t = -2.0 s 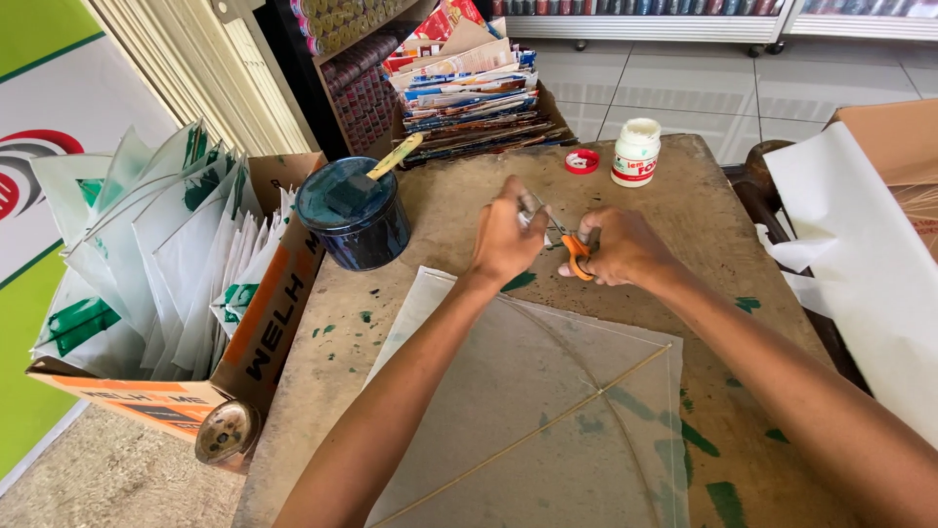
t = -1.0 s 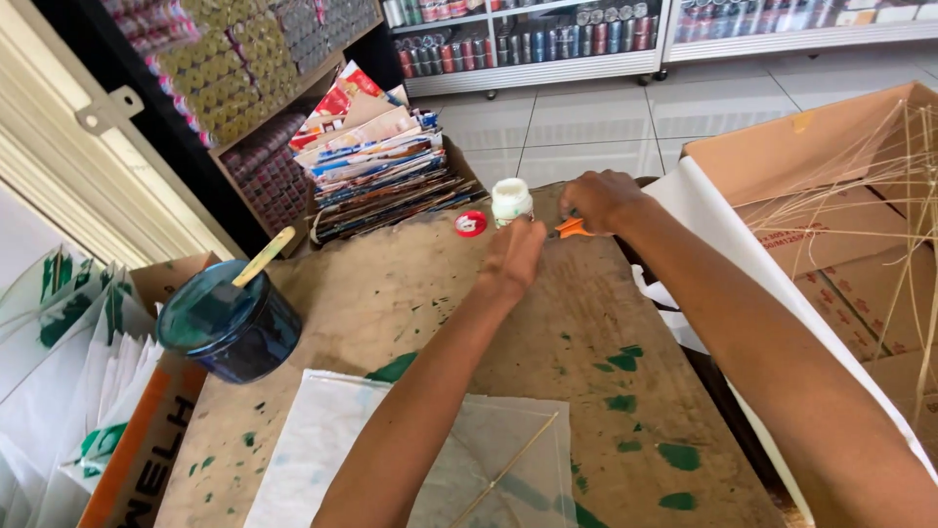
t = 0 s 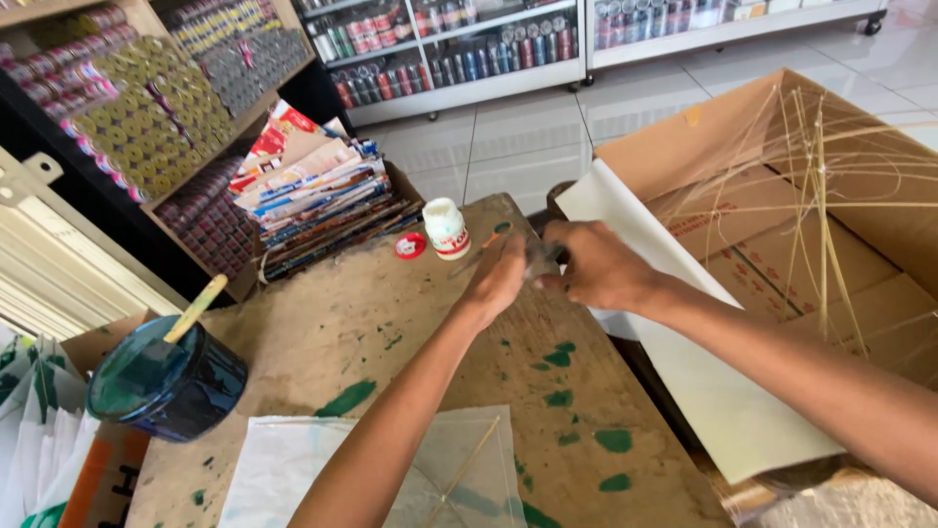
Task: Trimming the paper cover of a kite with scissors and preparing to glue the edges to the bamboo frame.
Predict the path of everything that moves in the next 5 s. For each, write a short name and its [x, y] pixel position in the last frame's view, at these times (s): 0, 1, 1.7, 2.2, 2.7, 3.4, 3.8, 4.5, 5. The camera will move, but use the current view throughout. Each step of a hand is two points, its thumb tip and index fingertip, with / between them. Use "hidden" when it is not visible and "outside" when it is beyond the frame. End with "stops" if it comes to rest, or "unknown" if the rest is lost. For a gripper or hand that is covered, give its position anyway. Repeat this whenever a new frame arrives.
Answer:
white paper kite with bamboo frame: [432, 477] [432, 477] [432, 477] [432, 477] outside outside outside outside [419, 505]
left hand: [520, 243]/[535, 261] [600, 298]/[604, 288] [569, 316]/[589, 309] [508, 399]/[490, 392] [433, 421]/[436, 413] [446, 425]/[436, 417] [395, 473]/[399, 479] [358, 449]/[362, 449] [348, 405]/[357, 392]
right hand: [537, 282]/[542, 256] [624, 304]/[622, 300] [613, 325]/[602, 305] [525, 380]/[525, 358] [514, 414]/[503, 409] [503, 419]/[489, 410] [542, 422]/[489, 405] [440, 409]/[433, 384] [425, 412]/[421, 384]

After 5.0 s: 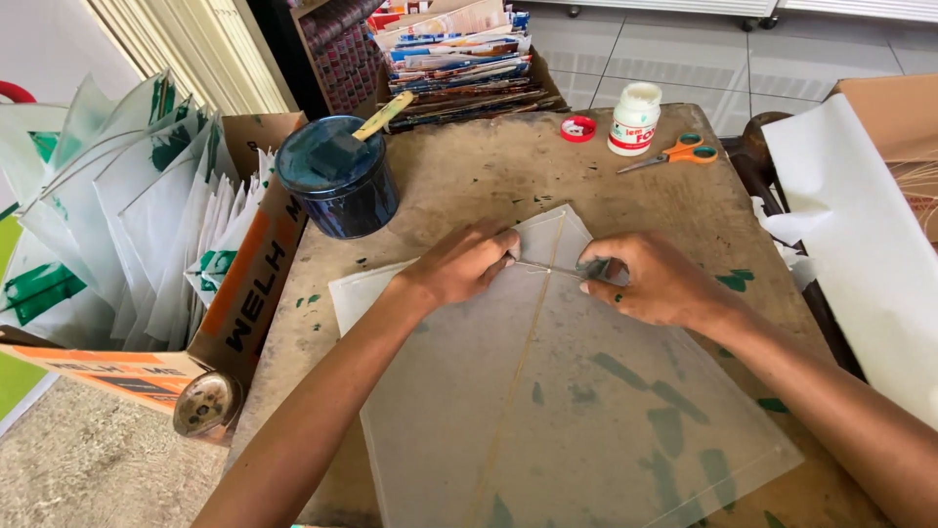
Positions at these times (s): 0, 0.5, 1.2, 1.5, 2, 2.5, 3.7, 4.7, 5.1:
white paper kite with bamboo frame: [520, 367] [531, 349] [536, 321] [542, 315] [549, 314] [545, 314] stops
left hand: [505, 256]/[514, 248] [561, 238]/[573, 237] [606, 258]/[605, 241] [606, 261]/[608, 249] [608, 252]/[610, 244] [641, 255]/[648, 223] [637, 251]/[644, 225] [626, 250]/[642, 228] [617, 252]/[637, 230]
right hand: [585, 286]/[579, 261] [617, 285]/[609, 250] [660, 249]/[652, 228] [680, 227]/[672, 205] [690, 219]/[670, 199] [686, 218]/[660, 198] [686, 213]/[665, 181] [697, 217]/[669, 185] [697, 217]/[668, 186]

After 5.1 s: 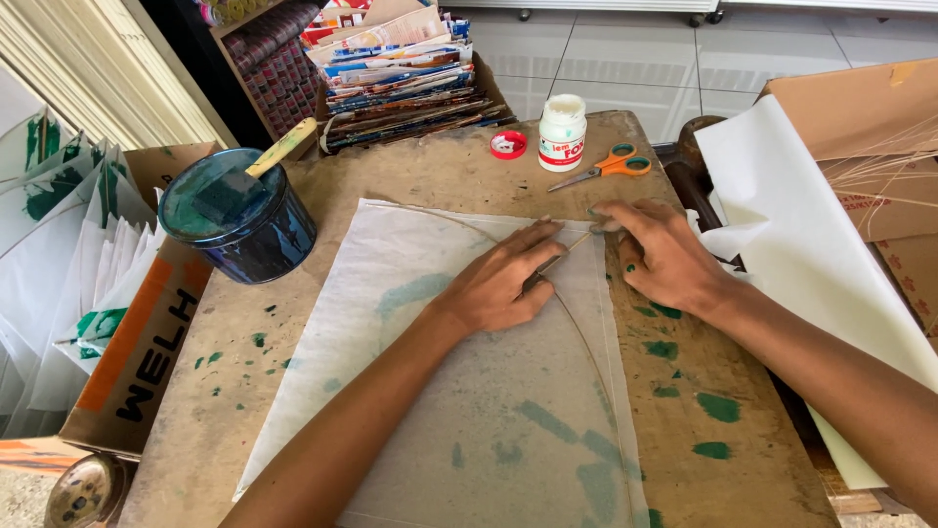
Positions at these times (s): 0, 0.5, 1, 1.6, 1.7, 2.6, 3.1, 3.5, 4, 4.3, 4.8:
white glue jar with red label: [561, 133] [561, 133] [561, 133] [561, 133] [561, 133] [561, 133] [561, 133] [563, 129] [565, 172] [558, 214] [576, 225]
left hand: [543, 281]/[564, 256] [538, 273]/[565, 255] [522, 262]/[560, 255] [512, 264]/[539, 270] [510, 265]/[537, 271] [513, 280]/[536, 278] [575, 167]/[528, 113] [587, 161]/[550, 127] [576, 202]/[561, 145] [556, 235]/[560, 182] [571, 237]/[582, 191]
right hand: [629, 236]/[596, 204] [620, 244]/[583, 208] [618, 248]/[585, 216] [618, 247]/[582, 212] [617, 246]/[582, 212] [611, 245]/[585, 209] [619, 232]/[598, 201] [622, 229]/[602, 197] [626, 218]/[614, 184] [590, 249]/[612, 191] [579, 260]/[596, 232]

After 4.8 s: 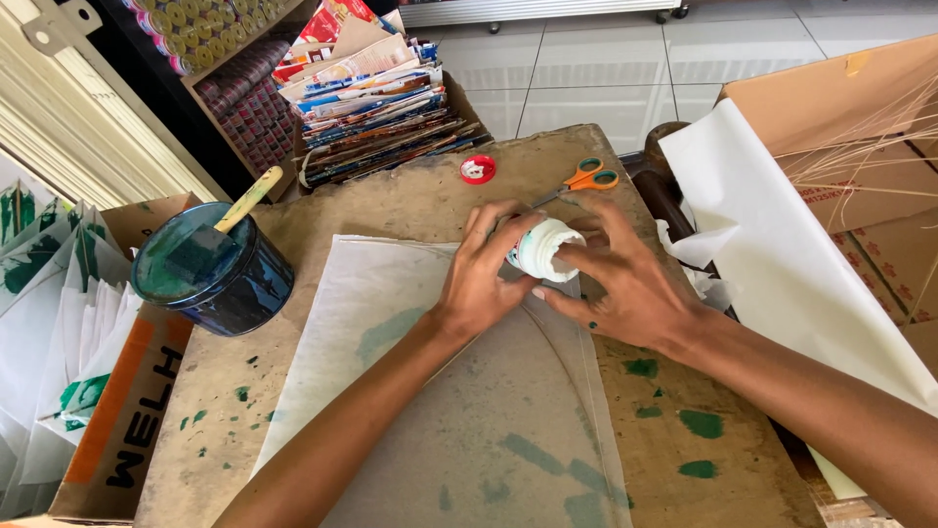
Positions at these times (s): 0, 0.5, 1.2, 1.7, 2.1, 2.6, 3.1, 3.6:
white glue jar with red label: [542, 249] [545, 252] [527, 246] [521, 257] [521, 259] [522, 262] [523, 262] [511, 250]
left hand: [540, 261]/[543, 217] [542, 271]/[543, 217] [531, 266]/[520, 213] [537, 279]/[517, 224] [529, 272]/[516, 229] [522, 275]/[518, 232] [520, 273]/[519, 233] [516, 267]/[503, 219]
right hand: [548, 286]/[561, 257] [549, 284]/[564, 268] [521, 276]/[537, 254] [520, 286]/[533, 269] [521, 288]/[539, 275] [517, 291]/[547, 283] [516, 290]/[547, 288] [532, 285]/[530, 245]

